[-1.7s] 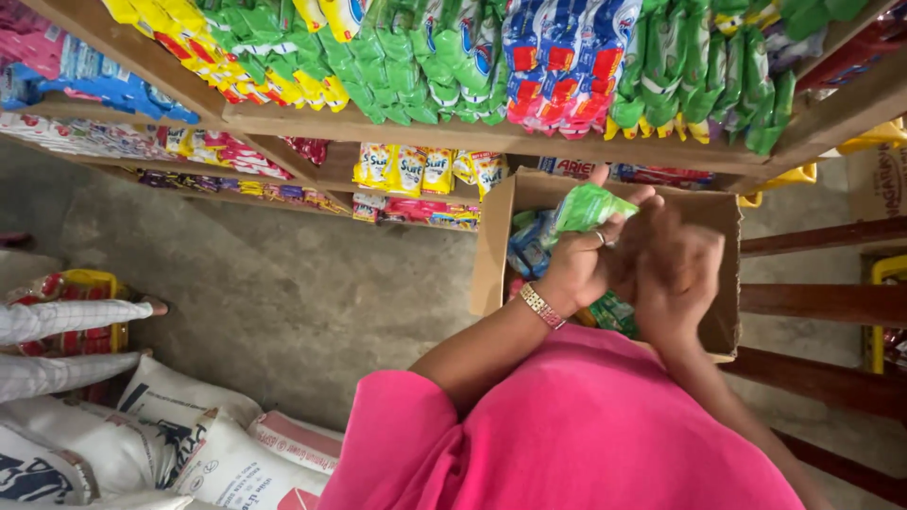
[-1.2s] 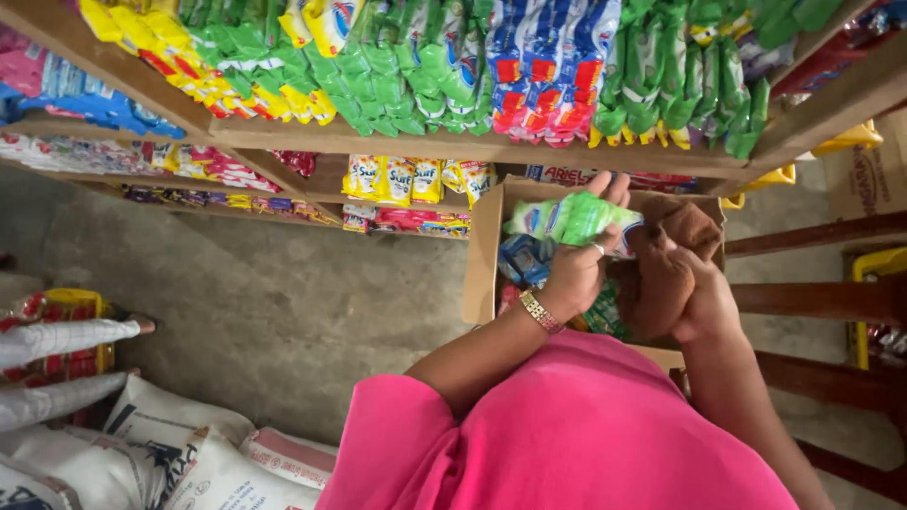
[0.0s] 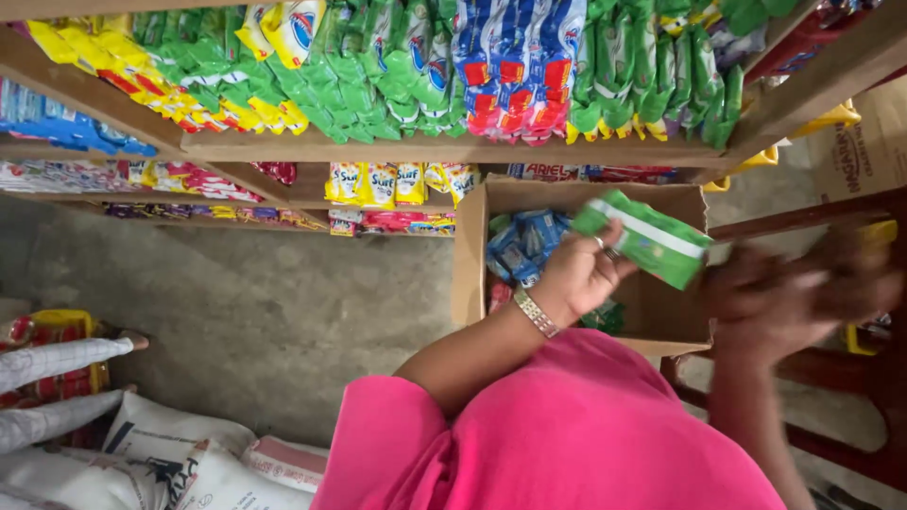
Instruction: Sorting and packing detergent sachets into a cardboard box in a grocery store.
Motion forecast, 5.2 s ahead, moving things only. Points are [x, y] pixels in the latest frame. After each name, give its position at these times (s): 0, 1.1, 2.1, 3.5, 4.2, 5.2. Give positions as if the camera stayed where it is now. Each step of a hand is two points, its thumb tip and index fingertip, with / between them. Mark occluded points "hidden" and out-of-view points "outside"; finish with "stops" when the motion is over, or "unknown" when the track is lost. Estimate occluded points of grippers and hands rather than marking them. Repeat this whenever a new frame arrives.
brown wiping cloth: [801, 276] [746, 253] [692, 259] [673, 236] [758, 248] [759, 234]
green detergent sachet strip: [642, 238] [618, 231] [626, 255] [624, 261] [646, 239] [656, 238]
left hand: [617, 229]/[623, 211] [643, 291]/[630, 283] [615, 309]/[627, 288] [621, 281]/[636, 251] [606, 288]/[611, 221] [612, 246]/[609, 188]
right hand: [779, 261]/[826, 271] [729, 255]/[752, 241] [694, 249]/[681, 229] [663, 232]/[678, 227] [767, 273]/[733, 231] [745, 251]/[776, 239]

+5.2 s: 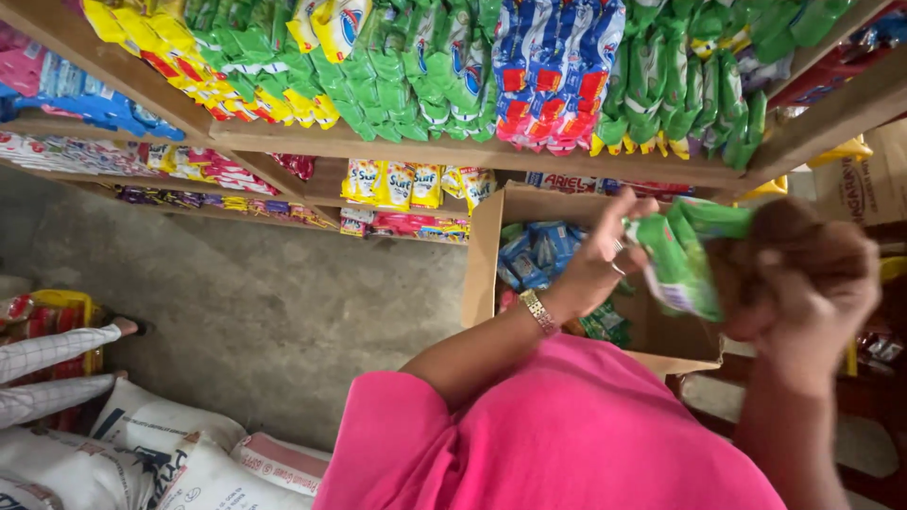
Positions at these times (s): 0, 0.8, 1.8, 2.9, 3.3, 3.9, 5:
brown wiping cloth: [787, 255] [677, 255] [677, 304] [717, 266] [736, 150] [717, 149] [660, 329]
green detergent sachet strip: [680, 252] [630, 309] [635, 235] [741, 170] [731, 69] [718, 70] hidden
left hand: [636, 256]/[636, 200] [623, 281]/[643, 257] [597, 207]/[630, 219] [751, 219]/[703, 163] [722, 112]/[703, 88] [705, 98]/[719, 76] [553, 314]/[532, 299]
right hand: [771, 270]/[804, 261] [651, 257]/[652, 250] [691, 319]/[702, 251] [702, 274]/[699, 268] [733, 158]/[731, 143] [710, 161]/[716, 132] [661, 330]/[668, 319]

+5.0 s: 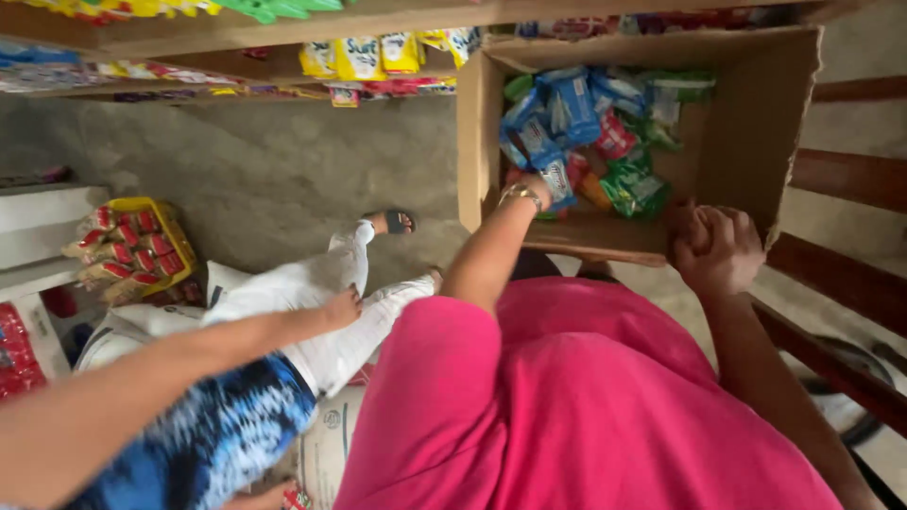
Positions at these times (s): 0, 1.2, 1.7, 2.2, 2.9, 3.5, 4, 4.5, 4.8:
brown wiping cloth: [689, 227] [713, 212] [734, 203] [691, 76] [661, 173] [770, 147] [756, 127] [665, 173] [736, 117]
green detergent sachet strip: hidden hidden [672, 52] [672, 216] [594, 105] [580, 138] [597, 167] [570, 141] [556, 152]
left hand: [566, 191]/[542, 173] [662, 127]/[679, 108] [682, 41]/[669, 17] [645, 74]/[732, 108] [536, 90]/[645, 44] [485, 109]/[552, 29] [524, 156]/[608, 64] [474, 131]/[563, 55] [474, 127]/[556, 77]
right hand: [690, 227]/[701, 214] [705, 210]/[726, 197] [717, 213]/[721, 194] [690, 85]/[719, 67] [661, 172]/[683, 149] [759, 171]/[775, 156] [726, 159]/[758, 152] [658, 182]/[681, 196] [721, 147]/[745, 124]

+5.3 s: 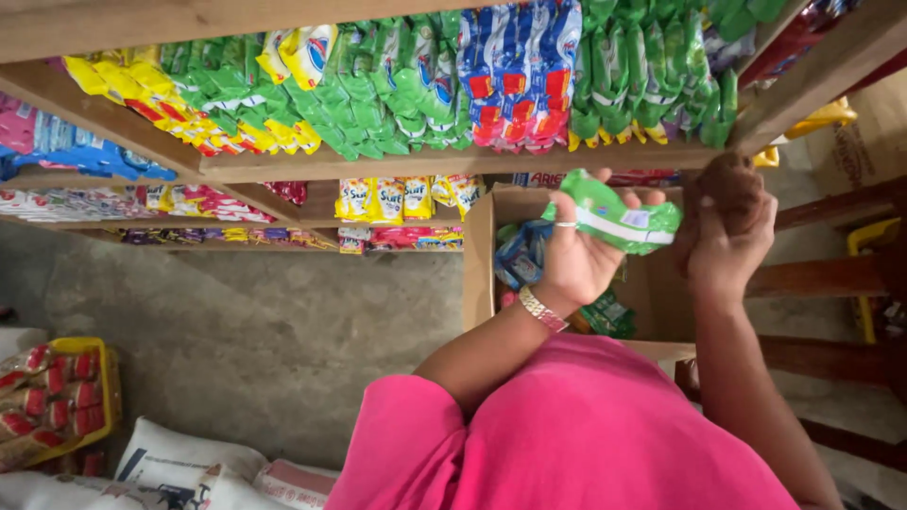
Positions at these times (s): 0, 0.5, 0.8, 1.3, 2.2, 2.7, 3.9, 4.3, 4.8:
brown wiping cloth: [726, 195] [711, 255] [619, 281] [635, 249] [712, 198] [782, 212] [672, 295] [689, 266] [702, 248]
green detergent sachet strip: [614, 215] [606, 210] [593, 234] [628, 287] [630, 285] [634, 269] [665, 202] [666, 205] [689, 177]
left hand: [554, 196]/[604, 174] [522, 180]/[561, 164] [578, 207]/[605, 229] [606, 221]/[643, 238] [615, 225]/[665, 262] [635, 245]/[667, 253] [669, 256]/[665, 219] [662, 232]/[654, 177] [695, 197]/[678, 176]
right hand: [705, 206]/[734, 190] [699, 260]/[705, 245] [592, 294]/[615, 275] [630, 261]/[643, 249] [697, 204]/[721, 206] [774, 198]/[787, 183] [674, 283]/[675, 250] [681, 268]/[716, 219] [693, 237]/[736, 200]

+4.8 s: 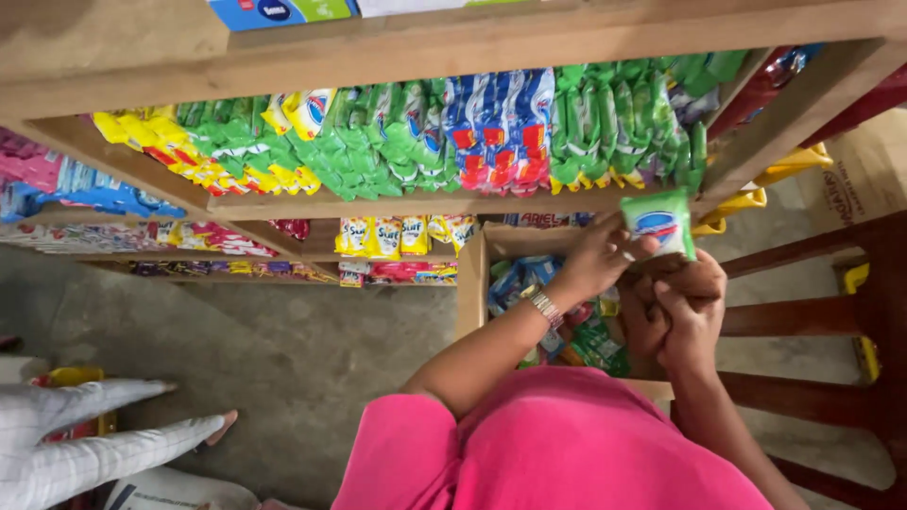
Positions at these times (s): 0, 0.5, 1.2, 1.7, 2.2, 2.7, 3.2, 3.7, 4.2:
brown wiping cloth: [673, 295] [720, 193] [689, 208] [667, 330] [631, 391] [638, 367] [643, 347] [648, 347] [587, 245]
green detergent sachet strip: [658, 227] [754, 145] [725, 152] hidden hidden hidden hidden hidden hidden
left hand: [662, 247]/[648, 225] [715, 132]/[725, 95] [729, 130]/[725, 120] [662, 172]/[675, 162] [568, 327]/[568, 331] [613, 270]/[607, 262] [620, 270]/[614, 272] [566, 263]/[566, 250] [542, 239]/[569, 234]
right hand: [663, 284]/[704, 249] [712, 190]/[781, 164] [689, 214]/[734, 163] [662, 345]/[659, 327] [626, 402]/[643, 393] [642, 367]/[651, 368] [652, 365]/[655, 349] [639, 340]/[649, 332] [587, 259]/[595, 245]

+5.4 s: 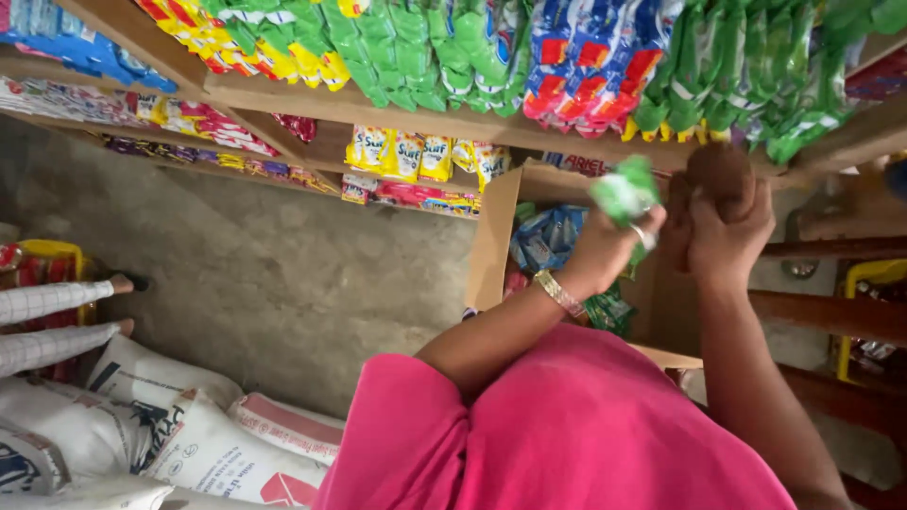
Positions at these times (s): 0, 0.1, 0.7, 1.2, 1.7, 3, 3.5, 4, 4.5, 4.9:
brown wiping cloth: [711, 187] [687, 227] [656, 216] [704, 212] [704, 251] [719, 212] [719, 249] [765, 203] [771, 234] [733, 286]
green detergent sachet strip: [626, 198] [599, 192] [588, 195] [610, 213] [625, 224] [649, 204] [641, 201] [698, 249] [687, 288] [683, 292]
left hand: [652, 213]/[652, 183] [614, 185]/[619, 167] [588, 183]/[605, 175] [601, 190]/[618, 184] [602, 176]/[625, 184] [624, 176]/[664, 183] [632, 214]/[654, 200] [692, 289]/[681, 265] [694, 302]/[666, 286] [690, 311]/[682, 274]
right hand: [701, 204]/[717, 186] [681, 232]/[694, 210] [649, 229]/[665, 212] [689, 217]/[711, 208] [690, 255]/[697, 231] [692, 222]/[717, 218] [696, 249]/[710, 240] [746, 217]/[770, 206] [752, 240]/[777, 214] [743, 286]/[717, 242]

